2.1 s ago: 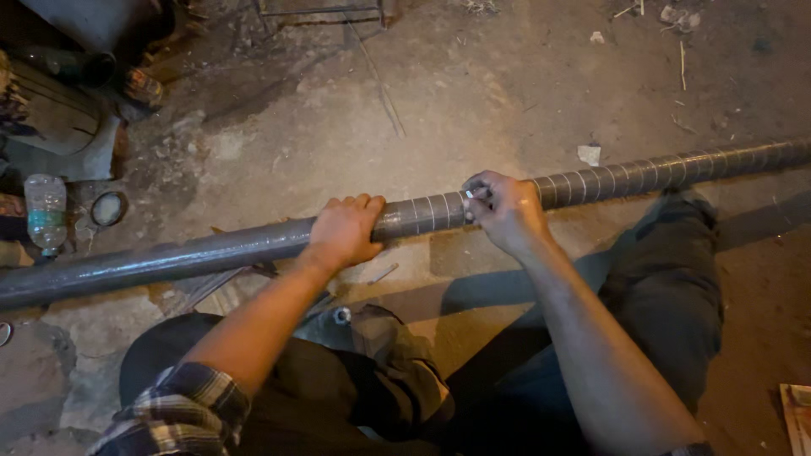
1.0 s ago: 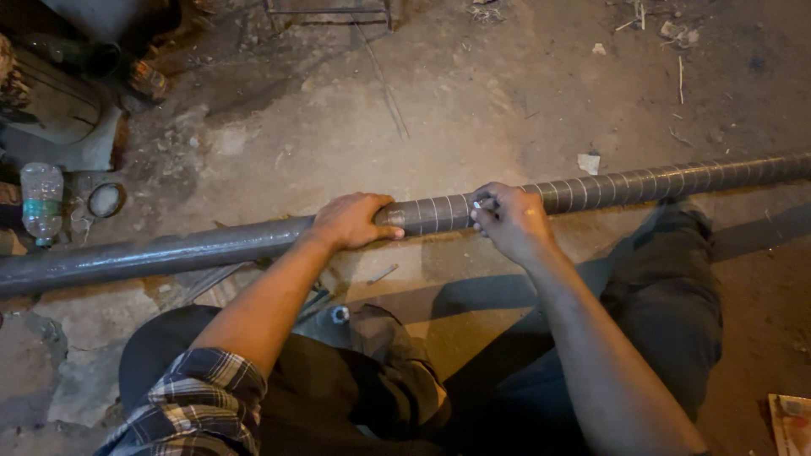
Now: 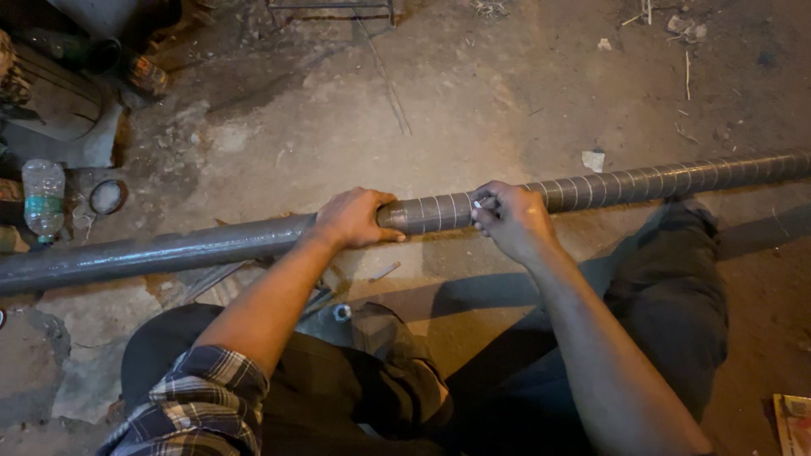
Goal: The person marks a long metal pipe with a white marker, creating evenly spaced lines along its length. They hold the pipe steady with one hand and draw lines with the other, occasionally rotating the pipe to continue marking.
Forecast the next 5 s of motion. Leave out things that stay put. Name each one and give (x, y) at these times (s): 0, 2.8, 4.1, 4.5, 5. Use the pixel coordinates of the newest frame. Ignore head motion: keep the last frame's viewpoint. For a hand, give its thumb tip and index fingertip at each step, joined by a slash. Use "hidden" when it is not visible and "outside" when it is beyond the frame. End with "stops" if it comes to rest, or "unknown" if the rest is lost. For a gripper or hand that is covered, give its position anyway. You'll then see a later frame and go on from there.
long gray metal pipe: (418, 215) (444, 209) (395, 221) (398, 221) (386, 224)
small white chalk marker: (478, 204) hidden (420, 160) (410, 187) (398, 205)
left hand: (402, 242)/(396, 205) (436, 200)/(438, 162) (379, 222)/(378, 194) (377, 236)/(377, 203) (372, 245)/(373, 210)
right hand: (472, 211)/(471, 202) (457, 182)/(462, 167) (422, 167)/(416, 157) (413, 189)/(405, 181) (401, 205)/(393, 199)

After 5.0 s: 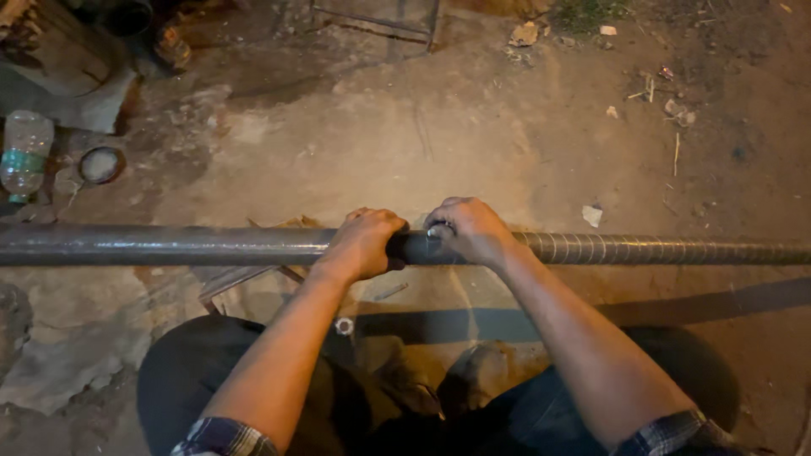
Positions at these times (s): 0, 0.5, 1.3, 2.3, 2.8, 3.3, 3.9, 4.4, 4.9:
long gray metal pipe: (416, 247) (414, 247) (428, 242) (432, 236) (431, 236) (431, 236) (417, 245) stops
left hand: (399, 266)/(405, 232) (402, 265)/(406, 228) (415, 254)/(418, 228) (421, 254)/(423, 222) (421, 256)/(422, 221) (421, 256)/(420, 224) (401, 259)/(405, 231) (400, 254)/(409, 215) (400, 275)/(395, 246)
right hand: (435, 232)/(428, 225) (432, 235)/(428, 230) (442, 234)/(437, 224) (446, 227)/(444, 216) (448, 227)/(446, 215) (447, 226)/(446, 214) (428, 231)/(423, 221) stops

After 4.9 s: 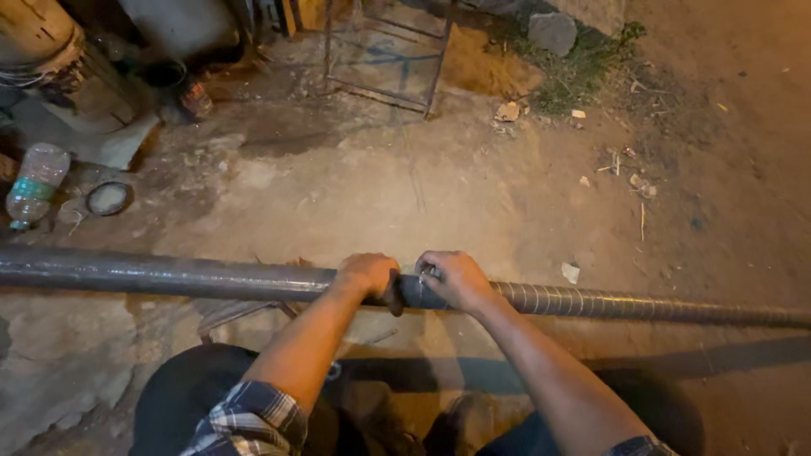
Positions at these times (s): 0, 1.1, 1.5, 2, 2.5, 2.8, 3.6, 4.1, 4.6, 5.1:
left hand: (393, 317)/(389, 290) (391, 315)/(393, 286) (388, 305)/(392, 285) (393, 310)/(394, 281) (392, 290)/(395, 279) (391, 294)/(395, 279) (391, 297)/(398, 283) (389, 318)/(393, 287) (397, 303)/(400, 279) (397, 298)/(402, 284)
right hand: (421, 278)/(417, 267) (421, 282)/(414, 264) (419, 271)/(414, 251) (422, 280)/(413, 260) (423, 275)/(415, 253) stops

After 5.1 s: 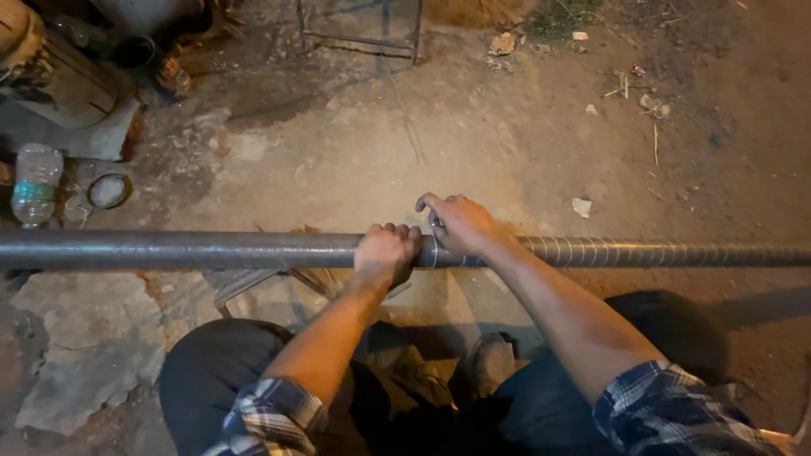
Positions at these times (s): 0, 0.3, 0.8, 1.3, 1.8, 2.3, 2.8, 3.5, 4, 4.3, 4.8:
long gray metal pipe: (426, 251) (424, 251) (428, 254) (427, 254) (428, 254) (429, 254) (454, 252) (459, 251) (463, 251) (460, 250) (456, 250)
small white chalk marker: (435, 222) (434, 222) (435, 222) (437, 228) (438, 214) (469, 167) (524, 166) (486, 227) (500, 225) (479, 246) (473, 249)
left hand: (405, 253)/(408, 239) (411, 271)/(420, 224) (407, 256)/(408, 241) (405, 272)/(404, 246) (405, 255)/(409, 241) (413, 278)/(409, 243) (439, 276)/(442, 238) (441, 249)/(443, 235) (439, 254)/(444, 233) (439, 250)/(448, 232) (435, 248)/(446, 231)
right hand: (433, 229)/(417, 206) (433, 230)/(419, 206) (435, 229)/(418, 201) (440, 231)/(422, 205) (440, 214)/(430, 182) (473, 163)/(475, 136) (536, 151)/(528, 154) (484, 230)/(478, 215) (492, 221)/(495, 212) (478, 246)/(481, 238) (473, 249)/(474, 242)

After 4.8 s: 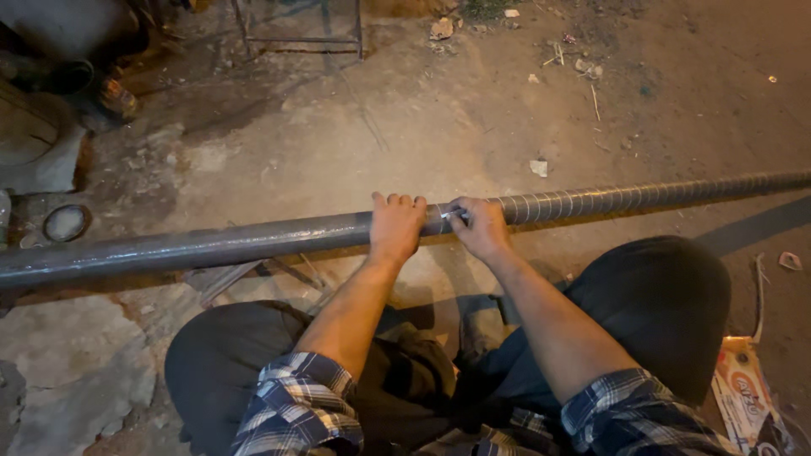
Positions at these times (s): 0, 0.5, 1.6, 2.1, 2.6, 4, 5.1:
left hand: (411, 221)/(418, 204) (403, 244)/(408, 214) (407, 238)/(409, 212) stops

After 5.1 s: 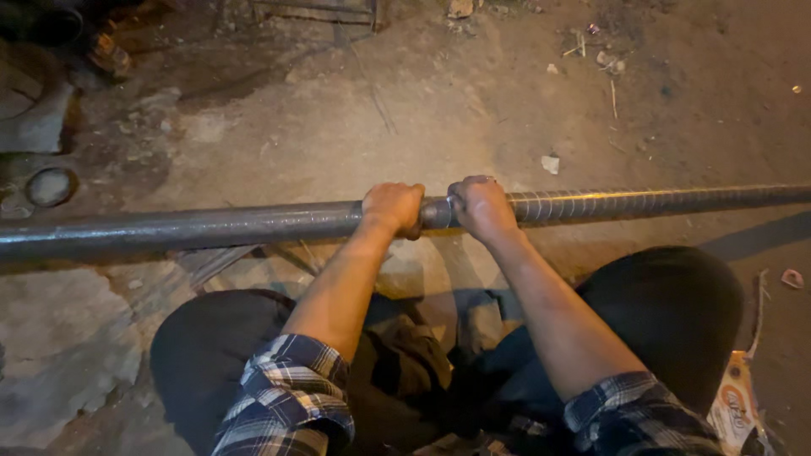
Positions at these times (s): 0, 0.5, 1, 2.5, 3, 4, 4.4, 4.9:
long gray metal pipe: (435, 213) (435, 211) (460, 209) (427, 218) (425, 218) (400, 218) (401, 217) (413, 218)
small white chalk marker: (450, 199) (466, 173) (509, 179) hidden hidden hidden hidden hidden
left hand: (411, 228)/(416, 203) (412, 227)/(418, 199) (470, 189)/(460, 150) (407, 237)/(403, 218) (407, 232)/(401, 211) (382, 243)/(373, 224) (381, 246)/(371, 202) (406, 243)/(397, 212)
right hand: (454, 201)/(454, 200) (472, 175)/(472, 171) (513, 162)/(514, 158) (434, 264)/(450, 199) (432, 263)/(446, 201) (424, 261)/(452, 197) stops

